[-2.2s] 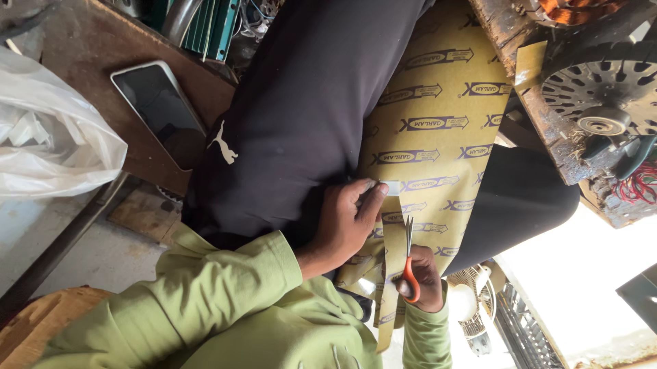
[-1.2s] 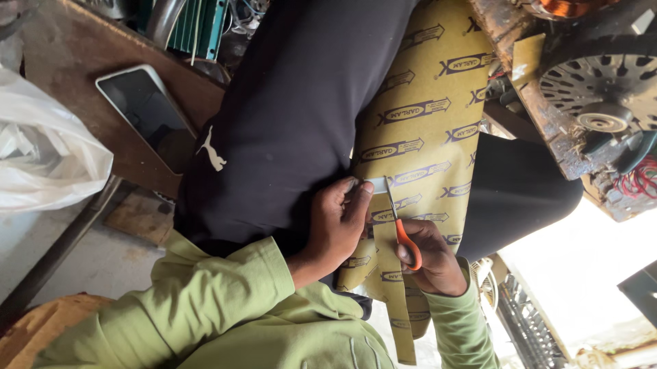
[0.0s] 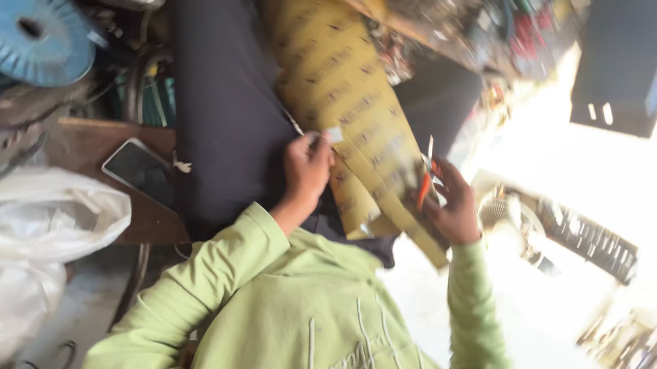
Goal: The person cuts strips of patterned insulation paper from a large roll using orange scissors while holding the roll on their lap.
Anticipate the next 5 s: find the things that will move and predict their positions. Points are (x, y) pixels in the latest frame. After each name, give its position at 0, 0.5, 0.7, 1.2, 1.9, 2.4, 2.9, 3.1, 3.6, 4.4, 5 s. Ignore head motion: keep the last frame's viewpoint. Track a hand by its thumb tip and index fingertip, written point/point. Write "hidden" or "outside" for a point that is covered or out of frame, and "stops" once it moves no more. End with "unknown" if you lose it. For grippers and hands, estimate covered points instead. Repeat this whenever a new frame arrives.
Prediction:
orange-handled scissors: (426, 179) (422, 178) (424, 175) (415, 185) (319, 162) (377, 116) (494, 140) (541, 140) (453, 141) (454, 121) (461, 124)
roll of yellow printed insulation paper: (344, 108) (386, 138) (388, 136) (400, 135) (378, 182) (385, 169) (502, 179) (514, 190) (506, 151) (424, 148) (418, 150)
small white paper piece: (334, 135) (354, 180) (369, 218) (371, 183) (314, 196) (322, 153) hidden hidden hidden (325, 215) (374, 225)
left hand: (329, 133)/(333, 146) (350, 180)/(356, 164) (363, 216)/(360, 208) (368, 181)/(370, 187) (312, 188)/(313, 193) (315, 151)/(311, 143) (397, 104)/(395, 99) (383, 103)/(381, 99) (376, 97)/(375, 91) (324, 161)/(323, 147) (374, 227)/(363, 200)
right hand: (412, 192)/(432, 157) (415, 194)/(435, 162) (412, 189)/(427, 162) (397, 198)/(422, 172) (326, 192)/(305, 172) (384, 152)/(387, 110) (477, 183)/(499, 137) (515, 188)/(533, 143) (440, 185)/(450, 137) (438, 149)/(466, 116) (439, 151)/(466, 117)

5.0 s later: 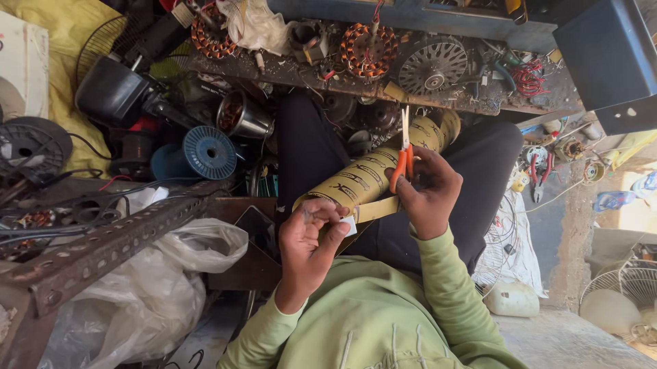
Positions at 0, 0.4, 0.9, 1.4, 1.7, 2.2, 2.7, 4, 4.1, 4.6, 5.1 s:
orange-handled scissors: (404, 155) (386, 162) (348, 220) (323, 215) (325, 211) (326, 211) (323, 211) (328, 225) stops
roll of yellow printed insulation paper: (372, 174) (359, 172) (352, 161) (340, 153) (333, 145) (334, 143) (336, 143) (354, 161) (354, 162) (349, 157) (344, 152)
small white paper piece: (348, 224) (345, 218) (327, 213) (312, 206) (314, 201) (314, 201) (313, 201) (318, 209) (319, 210) (323, 211) (319, 206)
left hand: (348, 226)/(336, 208) (344, 214)/(331, 190) (326, 207)/(310, 187) (314, 206)/(297, 185) (308, 206)/(295, 187) (307, 203)/(291, 184) (308, 207)/(288, 186) (328, 210)/(323, 221) (326, 214)/(325, 224) (322, 212)/(319, 222) (322, 207)/(315, 218)
right hand: (397, 175)/(407, 150) (381, 181)/(390, 155) (340, 223)/(343, 200) (315, 213)/(321, 197) (315, 207)/(325, 193) (315, 209)/(327, 194) (313, 209)/(324, 191) (322, 227)/(327, 204) (325, 227)/(330, 206) (324, 225)/(332, 204) (322, 220)/(331, 200)

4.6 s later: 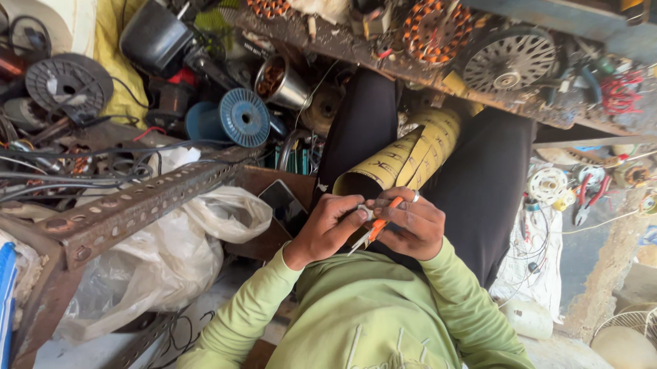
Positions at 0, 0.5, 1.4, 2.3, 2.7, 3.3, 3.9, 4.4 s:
orange-handled scissors: (375, 229) (372, 224) (369, 222) (372, 220) (385, 230) (349, 216) stops
roll of yellow printed insulation paper: (406, 159) (401, 152) (400, 152) (402, 148) (395, 147) (376, 133) (382, 144) (393, 152)
small white paper piece: (365, 211) (363, 205) (360, 203) (358, 199) (337, 184) (327, 182) stops
left hand: (366, 212)/(358, 220) (366, 207)/(354, 215) (364, 205)/(353, 215) (362, 200)/(352, 207) (340, 185)/(341, 194) (329, 182)/(329, 196) (326, 185)/(331, 185) (327, 183)/(330, 193)
right hand: (364, 225)/(378, 207) (362, 219)/(378, 201) (360, 219)/(373, 198) (366, 212)/(378, 193) (394, 252)/(372, 246) (355, 237)/(339, 231) stops

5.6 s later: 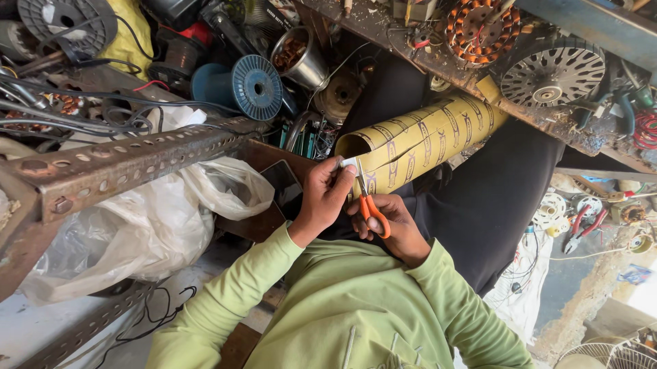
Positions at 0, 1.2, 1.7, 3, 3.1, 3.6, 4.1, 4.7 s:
orange-handled scissors: (366, 202) (368, 200) (368, 200) (364, 197) (366, 199) (368, 200) (365, 198) (361, 187)
roll of yellow printed insulation paper: (419, 139) (418, 140) (418, 141) (412, 141) (414, 139) (414, 141) (407, 137) (396, 116)
left hand: (353, 168)/(354, 178) (351, 167)/(356, 173) (352, 168)/(356, 174) (345, 166)/(349, 172) (348, 164)/(352, 170) (352, 168)/(355, 176) (348, 165)/(351, 174) (341, 160)/(343, 172)
right hand: (370, 222)/(350, 212) (374, 219)/(353, 211) (375, 220)/(354, 211) (371, 217)/(349, 208) (370, 217)/(351, 207) (375, 220)/(354, 211) (370, 219)/(355, 210) (368, 204)/(358, 207)

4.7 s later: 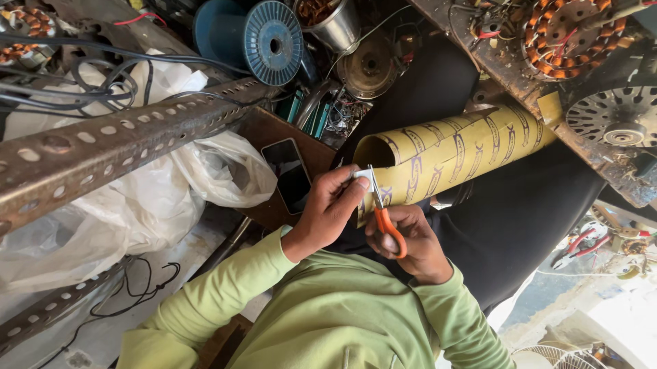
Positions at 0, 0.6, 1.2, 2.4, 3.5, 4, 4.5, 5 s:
orange-handled scissors: (382, 214) (491, 189) (428, 234) (428, 218) (405, 239) (416, 249) (424, 249) (427, 253)
roll of yellow printed insulation paper: (452, 152) (455, 159) (482, 184) (494, 182) (479, 190) (475, 207) (486, 196) (488, 194)
small white paper piece: (363, 178) (371, 189) (443, 111) (512, 38) (512, 38) (512, 38) (512, 38) hidden
small yellow insulation paper piece: hidden (381, 187) (453, 113) (470, 53) (386, 218) (403, 220) stops
left hand: (366, 181)/(365, 195) (370, 198)/(376, 186) (448, 115)/(434, 118) (473, 48)/(465, 62) (380, 217)/(371, 219) (400, 218)/(386, 220) (402, 224)/(389, 212) (399, 222)/(401, 209)
right hand: (387, 242)/(373, 234) (463, 195)/(503, 157) (409, 225)/(433, 209) (418, 225)/(429, 200) (395, 226)/(413, 214) (394, 224)/(429, 227) (401, 231)/(428, 221) (396, 235)/(430, 224)

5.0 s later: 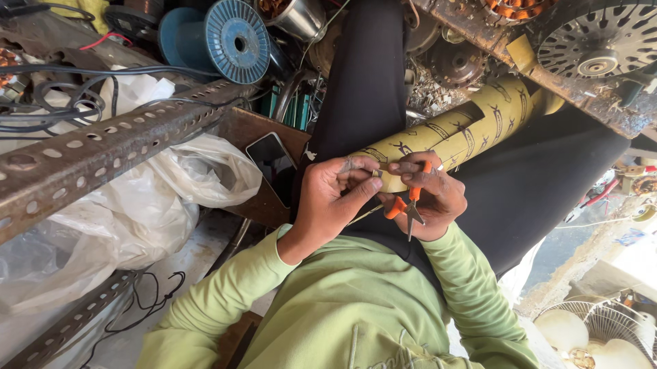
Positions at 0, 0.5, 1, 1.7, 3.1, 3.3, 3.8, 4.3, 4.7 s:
orange-handled scissors: (410, 205) (413, 204) (413, 201) (409, 204) (393, 218) (385, 217) (384, 213) (382, 211) (383, 208)
roll of yellow printed insulation paper: (457, 135) (453, 134) (453, 134) (448, 136) (433, 135) (433, 136) (428, 136) (427, 134) (426, 140)
small yellow insulation paper piece: (384, 177) (387, 179) (386, 179) (387, 179) (370, 174) (364, 175) (360, 174) stops
left hand: (379, 182)/(379, 169) (380, 181)/(360, 166) (370, 168)/(362, 163) (377, 176)/(353, 169) (362, 176)/(336, 173) (356, 178)/(331, 180) (354, 174)/(331, 176) (353, 173)/(330, 179) (355, 180)/(333, 185)
right hand: (378, 195)/(407, 176) (380, 194)/(408, 173) (381, 190)/(405, 172) (379, 191)/(404, 173) (400, 251)/(378, 235) (388, 247)/(370, 231) (383, 243)/(373, 227) (382, 239)/(373, 227) (383, 235)/(376, 229)

